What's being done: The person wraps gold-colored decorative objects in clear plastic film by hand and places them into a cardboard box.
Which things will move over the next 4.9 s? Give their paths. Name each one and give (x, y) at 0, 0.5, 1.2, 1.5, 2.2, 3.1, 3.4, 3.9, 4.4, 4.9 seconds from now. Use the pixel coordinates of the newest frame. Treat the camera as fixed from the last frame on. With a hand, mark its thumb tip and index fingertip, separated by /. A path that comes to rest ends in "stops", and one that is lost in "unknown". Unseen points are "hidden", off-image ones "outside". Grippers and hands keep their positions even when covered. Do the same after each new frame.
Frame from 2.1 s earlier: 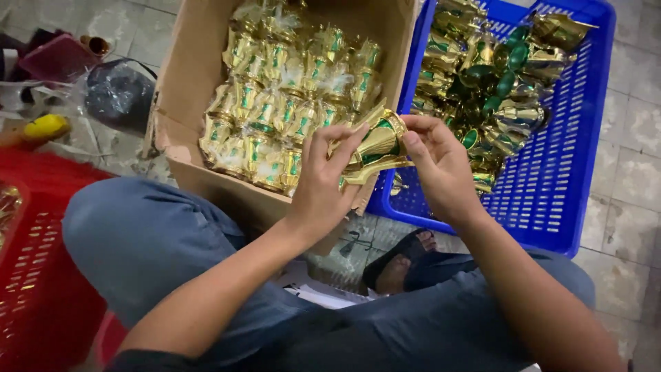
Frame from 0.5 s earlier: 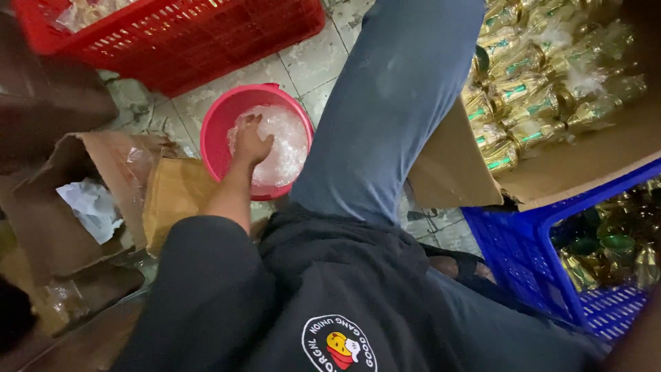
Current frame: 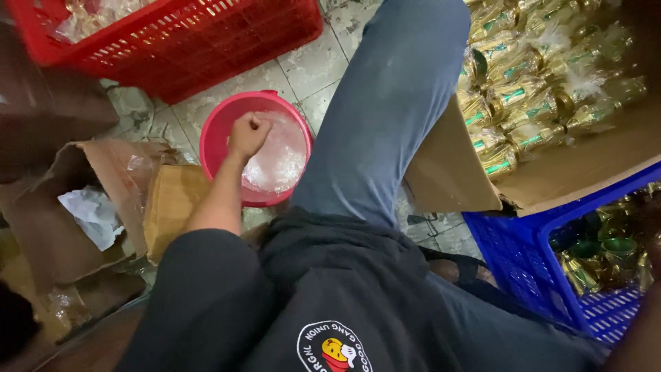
gold miniature pot with green inlay: hidden outside (597, 189) (627, 202) outside outside outside outside (648, 171) (638, 146)
clear plastic wrapping bag: (262, 128) (321, 39) outside outside outside outside outside outside outside outside
left hand: (270, 125)/(265, 129) (299, 2)/outside outside (660, 92)/outside (629, 80)/outside outside outside (659, 190)/outside outside/(660, 171) outside

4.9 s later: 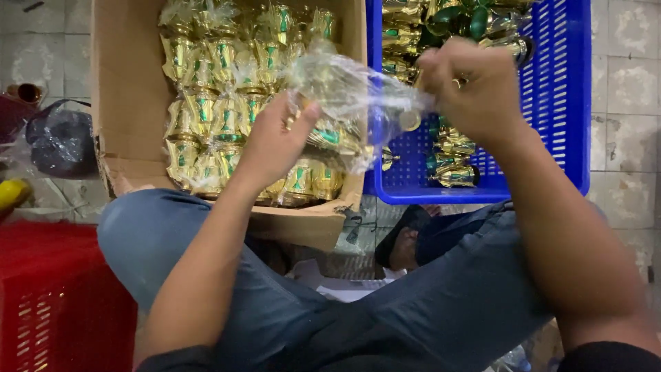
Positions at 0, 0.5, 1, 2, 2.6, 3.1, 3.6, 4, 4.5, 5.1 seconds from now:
gold miniature pot with green inlay: (325, 135) (311, 107) (287, 90) (323, 127) (326, 149) (329, 155) (323, 146) (335, 155) (312, 170) (335, 196)
clear plastic wrapping bag: (346, 101) (314, 72) (274, 47) (328, 80) (333, 101) (343, 125) (350, 91) (341, 117) (339, 131) (370, 169)
left hand: (321, 104)/(319, 97) (279, 78)/(279, 83) (251, 70)/(255, 71) (284, 86)/(287, 91) (289, 91)/(302, 98) (318, 110)/(316, 92) (279, 112)/(288, 56) (331, 140)/(337, 109) (322, 153)/(315, 135) (347, 173)/(357, 164)
right hand: (426, 61)/(424, 89) (374, 118)/(376, 130) (384, 84)/(376, 81) (328, 141)/(337, 101) (323, 170)/(334, 144) (323, 153)/(324, 135) (340, 142)/(340, 140) (340, 147)/(331, 131) (475, 4)/(468, 31) (440, 37)/(436, 44)

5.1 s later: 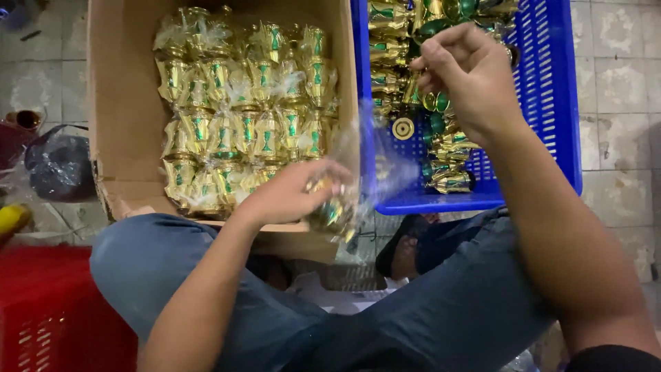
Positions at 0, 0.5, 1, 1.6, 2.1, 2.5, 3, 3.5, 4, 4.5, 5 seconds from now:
gold miniature pot with green inlay: (328, 210) (339, 161) (330, 150) (343, 179) (339, 175) (339, 180) (337, 166) (343, 153) (344, 150) (323, 137) (312, 143)
clear plastic wrapping bag: (362, 181) (338, 110) (321, 125) (343, 158) (334, 160) (332, 162) (333, 145) (340, 143) (342, 142) (319, 122) (309, 135)
left hand: (339, 186)/(349, 177) (296, 110)/(310, 111) (259, 98)/(269, 100) (327, 118)/(343, 142) (339, 159)/(325, 135) (333, 135)/(305, 155) (318, 133)/(309, 144) (329, 124)/(317, 142) (326, 123)/(315, 142) (264, 94)/(257, 118) (274, 100)/(273, 126)
right hand: (421, 52)/(418, 58) (379, 87)/(347, 87) (348, 110)/(317, 93) (342, 129)/(352, 133) (340, 155)/(316, 149) (331, 148)/(328, 135) (330, 143)/(330, 117) (337, 128)/(321, 117) (337, 151)/(332, 120) (354, 113)/(360, 116) (316, 180)/(323, 142)

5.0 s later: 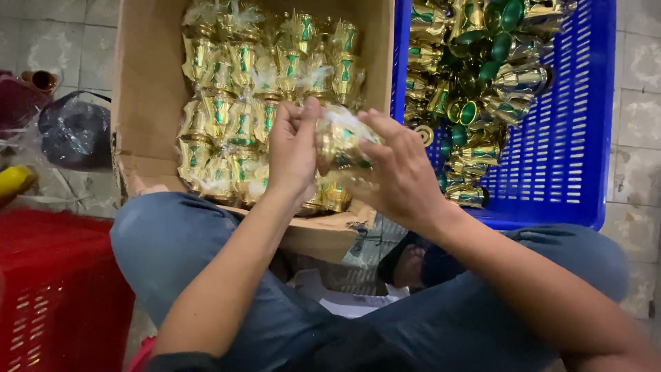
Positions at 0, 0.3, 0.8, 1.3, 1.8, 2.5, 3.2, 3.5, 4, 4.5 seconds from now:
gold miniature pot with green inlay: (346, 143) (380, 135) (403, 112) (359, 117) (310, 143) (214, 115) (279, 0) (279, 11) (273, 7) (250, 10)
clear plastic wrapping bag: (345, 134) (374, 129) (399, 107) (364, 109) (311, 136) (212, 109) (278, 0) (278, 12) (271, 8) (246, 9)
left hand: (315, 94)/(309, 120) (319, 99)/(316, 119) (361, 132)/(357, 140) (349, 139)/(337, 124) (307, 150)/(305, 117) (261, 131)/(201, 83) (239, 126)/(247, 109) (249, 126)/(267, 120) (247, 123)/(271, 119) (271, 127)/(279, 118)
right hand: (343, 180)/(359, 143) (382, 170)/(399, 127) (411, 130)/(381, 100) (368, 141)/(370, 120) (336, 157)/(342, 139) (250, 131)/(231, 112) outside outside (275, 6)/(292, 14) (316, 13)/outside

